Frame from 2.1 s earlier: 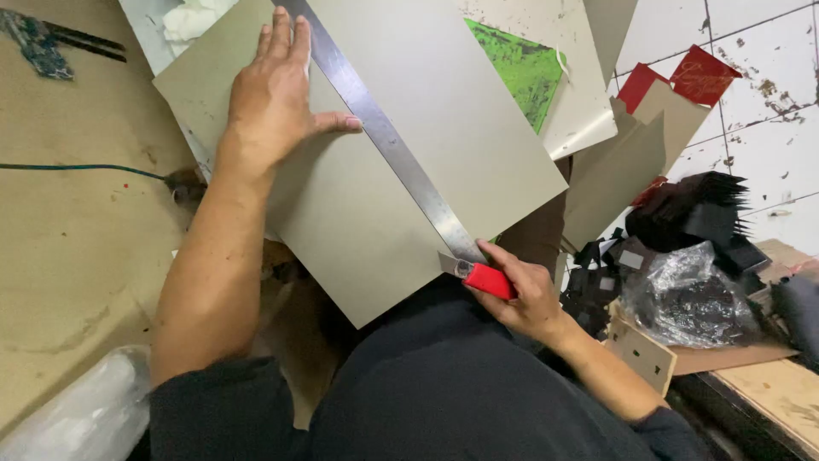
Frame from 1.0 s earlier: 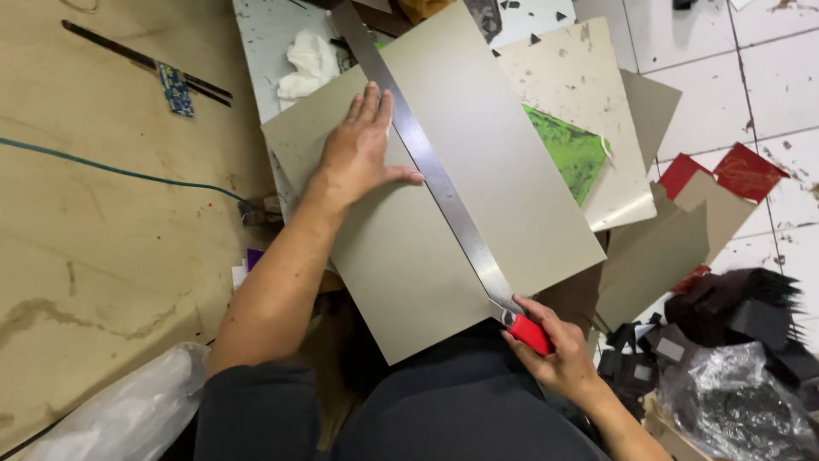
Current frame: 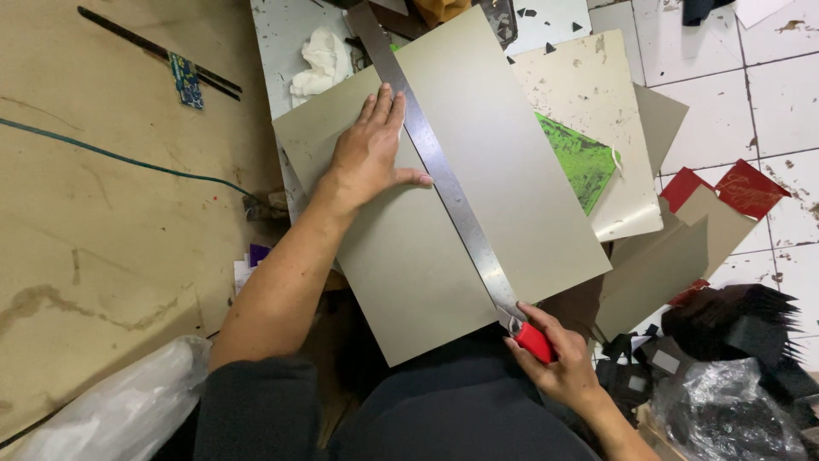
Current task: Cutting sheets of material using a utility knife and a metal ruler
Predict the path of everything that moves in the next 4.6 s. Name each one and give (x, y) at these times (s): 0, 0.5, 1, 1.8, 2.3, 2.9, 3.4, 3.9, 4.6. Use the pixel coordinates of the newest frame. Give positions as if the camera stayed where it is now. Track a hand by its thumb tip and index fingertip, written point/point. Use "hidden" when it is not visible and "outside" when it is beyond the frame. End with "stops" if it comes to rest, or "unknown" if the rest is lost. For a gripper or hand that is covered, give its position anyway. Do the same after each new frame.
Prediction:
red utility knife: (529, 337) (530, 338) (530, 335) (533, 323) (460, 128) (403, 59) (404, 69) (499, 249) (546, 348)
long steel ruler: (447, 191) (448, 192) (449, 190) (459, 204) (454, 200) (447, 187) (450, 192) (458, 210) (464, 219)
left hand: (434, 187)/(398, 93) (433, 188)/(399, 92) (445, 188)/(398, 90) (456, 193)/(406, 105) (457, 216)/(409, 109) (456, 217)/(409, 112) (462, 217)/(411, 106) (464, 217)/(409, 107) (461, 218)/(405, 104)
right hand: (509, 346)/(523, 306) (509, 347)/(523, 306) (510, 344)/(523, 304) (521, 337)/(523, 311) (479, 169)/(471, 128) (417, 95)/(407, 60) (440, 102)/(410, 71) (528, 308)/(508, 250) (569, 422)/(557, 356)

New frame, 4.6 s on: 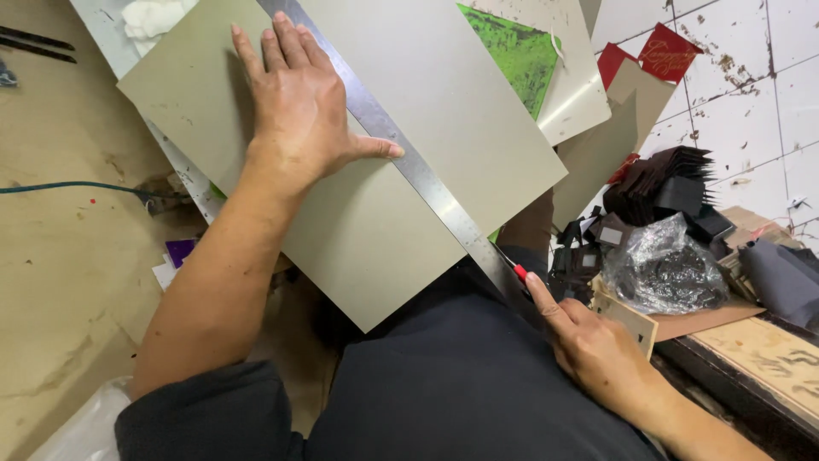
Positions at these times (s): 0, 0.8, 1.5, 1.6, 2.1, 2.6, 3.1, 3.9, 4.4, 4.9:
red utility knife: (520, 271) outside outside outside (463, 191) (516, 264) (394, 68) outside (472, 203) (517, 266)
long steel ruler: (407, 158) (380, 127) (376, 127) (379, 125) (394, 140) (404, 152) (385, 129) (381, 126) (396, 139) (405, 151)
left hand: (403, 157)/(296, 23) (398, 157)/(299, 28) (399, 151)/(318, 37) (403, 150)/(309, 20) (408, 151)/(301, 19) (404, 152)/(295, 16) (403, 147)/(295, 12) (400, 147)/(309, 22) (406, 151)/(298, 17) (403, 148)/(292, 12)
right hand: (554, 334)/(532, 278) (335, 17)/outside outside (336, 3)/outside (505, 249)/(467, 188) (550, 328)/(532, 272) (444, 127)/(402, 61) outside (518, 266)/(480, 200) (557, 330)/(531, 273)

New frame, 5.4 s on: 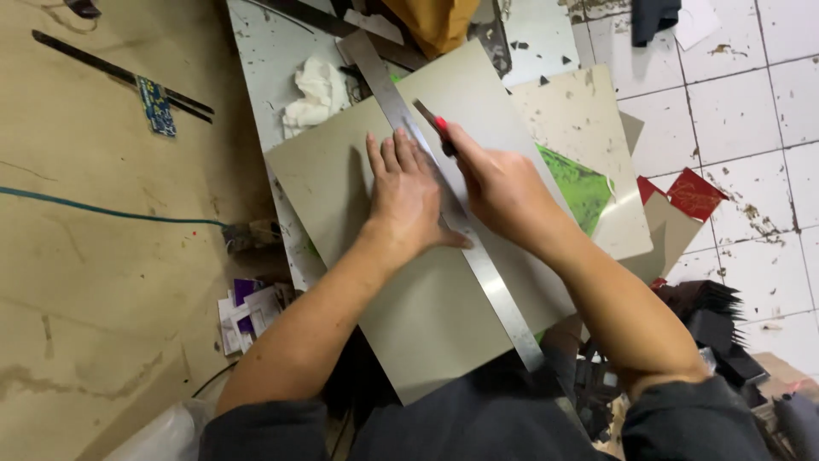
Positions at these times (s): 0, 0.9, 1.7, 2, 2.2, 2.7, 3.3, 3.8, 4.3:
red utility knife: (439, 125) (499, 246) (563, 366) (566, 365) (575, 371) (432, 109) (410, 94) (504, 256) (566, 377)
long steel ruler: (463, 230) (465, 233) (469, 236) (470, 238) (470, 236) (464, 229) (463, 227) (468, 233) (474, 249)
right hand: (461, 166)/(439, 125) (540, 308)/(505, 244) (607, 444)/(577, 372) (606, 447)/(579, 369) (625, 446)/(588, 372) (457, 147)/(434, 111) (431, 130)/(416, 97) (549, 322)/(510, 256) (599, 450)/(580, 385)

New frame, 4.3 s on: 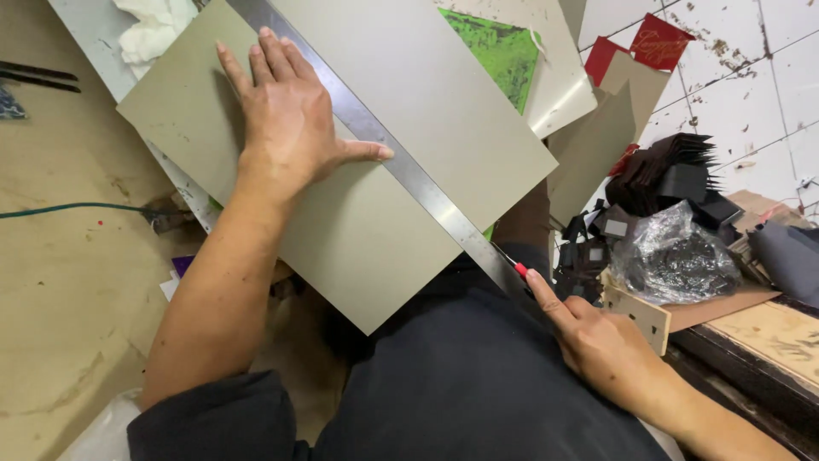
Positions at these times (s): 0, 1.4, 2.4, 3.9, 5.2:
red utility knife: (520, 269) (345, 83) (368, 77) (504, 252) outside
long steel ruler: (394, 160) (377, 140) (374, 141) (390, 152) (358, 129)
left hand: (394, 157)/(281, 38) (395, 157)/(283, 36) (381, 158)/(279, 39) (390, 153)/(276, 33) (375, 149)/(279, 41)
right hand: (560, 330)/(533, 273) (394, 138)/(348, 78) (410, 125)/(362, 66) (545, 312)/(517, 257) (274, 13)/outside

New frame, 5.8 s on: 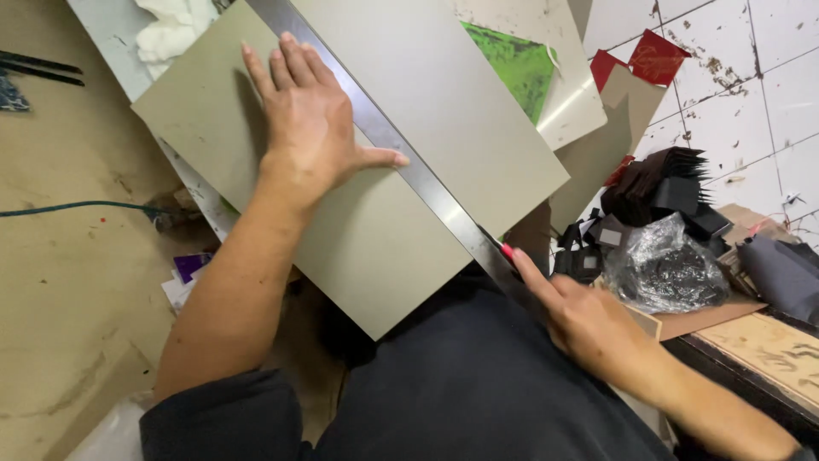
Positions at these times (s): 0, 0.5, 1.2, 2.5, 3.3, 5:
red utility knife: (505, 251) (506, 171) outside (520, 271) outside (735, 353)
long steel ruler: (406, 159) (397, 150) (390, 146) (404, 162) (397, 156) (373, 150)
grey board offcut: (448, 109) (448, 109) (448, 109) (448, 109) (448, 109) (710, 312)
left hand: (412, 166)/(302, 41) (410, 168)/(306, 43) (399, 167)/(309, 56) (410, 166)/(300, 44) (399, 170)/(298, 49) (390, 152)/(292, 36)
right hand: (550, 310)/(517, 250) (556, 243)/(519, 173) (307, 25)/outside (572, 336)/(529, 272) (316, 27)/outside (704, 337)/(710, 327)

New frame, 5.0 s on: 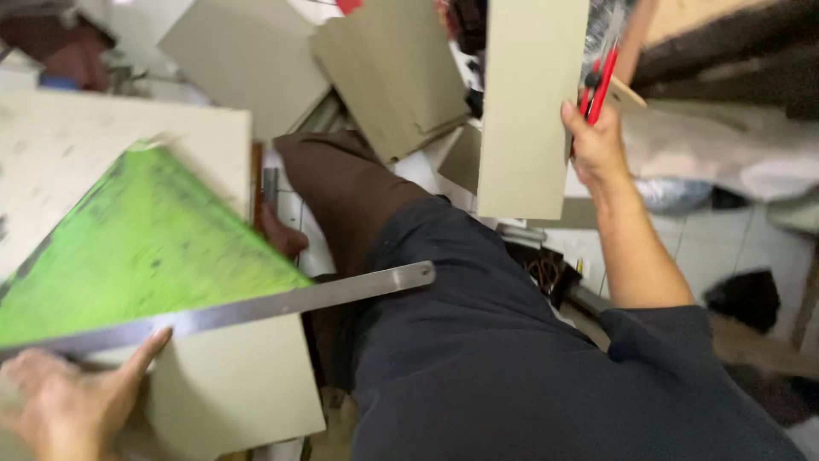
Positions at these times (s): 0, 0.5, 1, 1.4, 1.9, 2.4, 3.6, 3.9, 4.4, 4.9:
red utility knife: (599, 85) (656, 230) (562, 106) (358, 266) (420, 185) (226, 239) (49, 318) (44, 304) (17, 314) outside
long steel ruler: (173, 324) (161, 311) (150, 298) (174, 287) (219, 222) (194, 247) outside stops
grey board sheet: (179, 403) (179, 403) (179, 403) (173, 368) (159, 364) (152, 366) (150, 357) (155, 351) (164, 380) (130, 386)
grey board offcut: (532, 90) (631, 201) (625, 208) hidden hidden hidden hidden hidden hidden hidden
grey board sheet: hidden hidden hidden hidden hidden hidden hidden hidden outside (361, 96)
right hand: (563, 104)/(562, 89) (638, 225)/(637, 225) (541, 115)/(545, 120) (369, 284)/(370, 259) (414, 214)/(433, 189) (239, 262)/(206, 249) (101, 348)/(92, 339) (83, 331)/(100, 325) (41, 335)/(88, 336) outside

